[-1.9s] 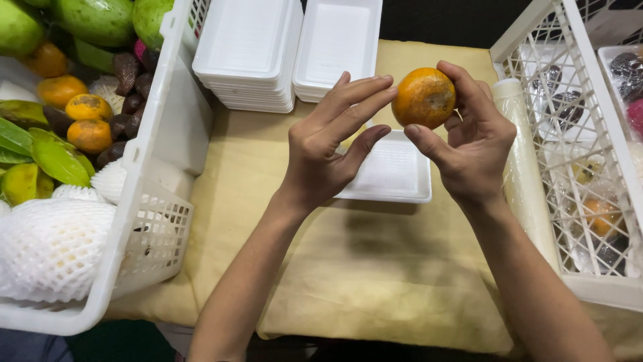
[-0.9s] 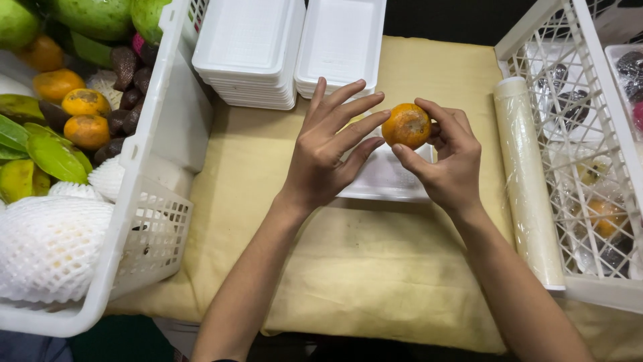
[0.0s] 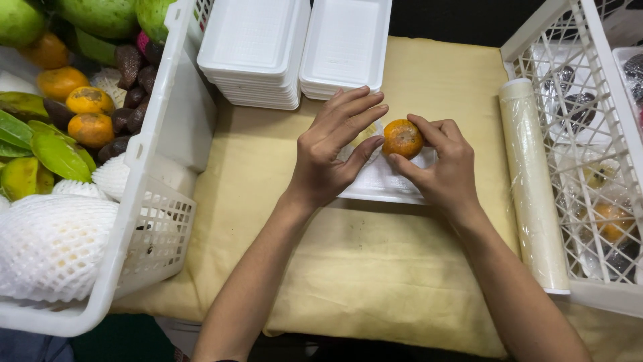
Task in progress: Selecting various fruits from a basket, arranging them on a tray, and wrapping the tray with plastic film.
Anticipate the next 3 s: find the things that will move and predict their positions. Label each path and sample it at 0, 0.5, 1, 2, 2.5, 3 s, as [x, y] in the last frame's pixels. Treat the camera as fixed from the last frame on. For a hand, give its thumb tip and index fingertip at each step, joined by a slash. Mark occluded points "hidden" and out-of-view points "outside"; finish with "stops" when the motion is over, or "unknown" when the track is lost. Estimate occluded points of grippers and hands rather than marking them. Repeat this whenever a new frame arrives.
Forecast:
right hand: [394, 156]/[409, 117] [390, 158]/[406, 119] [388, 158]/[409, 117] [388, 159]/[409, 119] [387, 159]/[408, 117] [412, 138]/[419, 108]

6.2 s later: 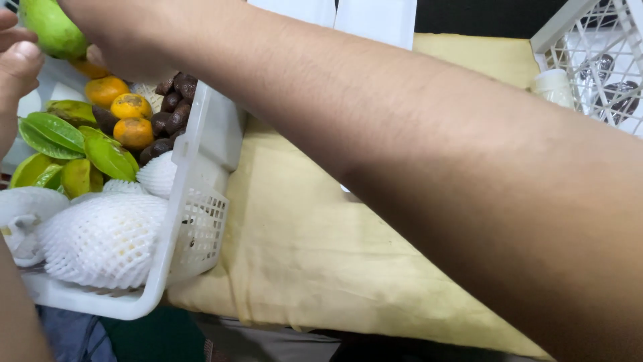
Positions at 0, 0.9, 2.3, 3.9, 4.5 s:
right hand: [103, 57]/[108, 42] [129, 87]/[139, 65] [181, 124]/[163, 87] [175, 108]/[152, 77] [100, 48]/[130, 38]

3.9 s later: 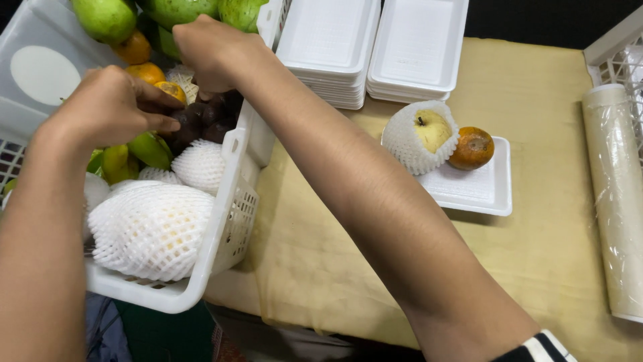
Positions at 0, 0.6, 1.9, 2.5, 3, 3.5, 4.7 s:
plump dark brown snake fruit: hidden [152, 59] [153, 19] outside outside outside outside
slim pointed brown snake fruit: hidden hidden hidden hidden hidden [195, 92] [166, 48]
left hand: [173, 128]/[179, 106] [141, 64]/[129, 34] [116, 17]/[129, 3] [202, 114]/[210, 82] [211, 114]/[228, 85] [208, 119]/[217, 91] [168, 56]/[165, 27]
right hand: [214, 98]/[193, 65] [147, 32]/[176, 24] [151, 22]/[180, 24] [150, 8]/[160, 1] [150, 9]/outside [151, 9]/outside outside

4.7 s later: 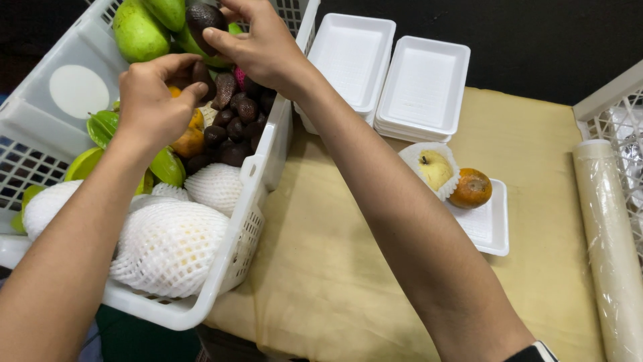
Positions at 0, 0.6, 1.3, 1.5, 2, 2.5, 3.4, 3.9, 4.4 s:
plump dark brown snake fruit: [206, 24] [211, 19] [206, 15] [198, 17] [213, 27] [279, 39] [492, 71] [521, 144] [514, 170]
slim pointed brown snake fruit: [202, 78] [192, 64] [178, 52] [177, 50] [176, 51] [215, 58] [385, 146] [406, 176] [430, 197]
left hand: [203, 85]/[204, 61] [194, 69]/[188, 44] [180, 58]/[170, 30] [176, 52]/[163, 22] [171, 56]/[166, 29] [212, 68]/[200, 30] [380, 162]/[365, 110] [405, 187]/[399, 153] [430, 206]/[432, 188]
right hand: [206, 31]/[199, 12] [207, 24]/[206, 4] [204, 14]/outside [199, 26]/[207, 4] [217, 44]/[210, 16] [286, 60]/[278, 29] [503, 98]/[507, 40] [532, 162]/[536, 111] [523, 188]/[544, 155]

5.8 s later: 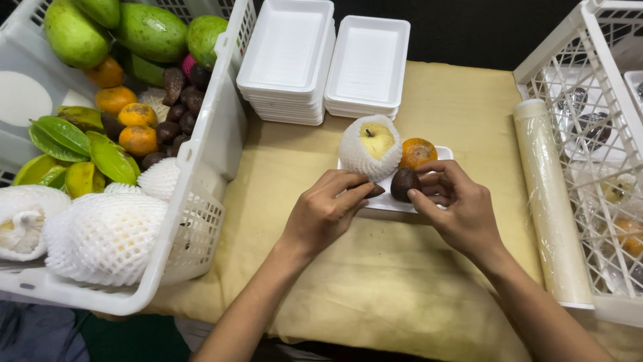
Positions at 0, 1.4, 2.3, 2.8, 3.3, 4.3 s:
plump dark brown snake fruit: [405, 184] [399, 185] [392, 186] stops
left hand: [369, 197]/[375, 186] [365, 191]/[367, 186] [357, 193]/[368, 187] [355, 202]/[363, 185] [342, 218]/[350, 187] [290, 287]/[291, 236]
right hand: [413, 193]/[420, 169] [403, 184]/[406, 173] [398, 184]/[398, 172] [431, 178]/[419, 171] [452, 168]/[439, 155] [424, 182]/[410, 145]

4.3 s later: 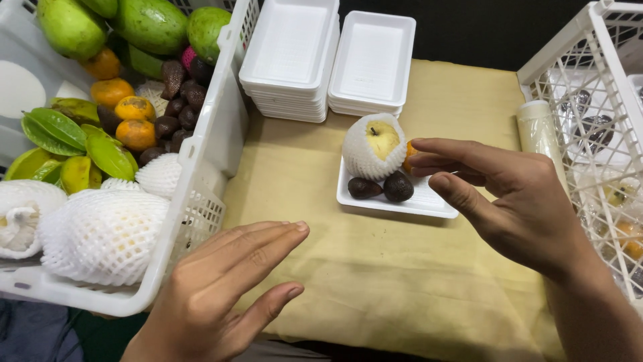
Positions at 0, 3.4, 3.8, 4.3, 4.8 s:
left hand: [297, 286]/[300, 235] [146, 106]/[149, 79] [155, 113]/[161, 86] [159, 135]/[170, 101] [171, 140]/[182, 124]

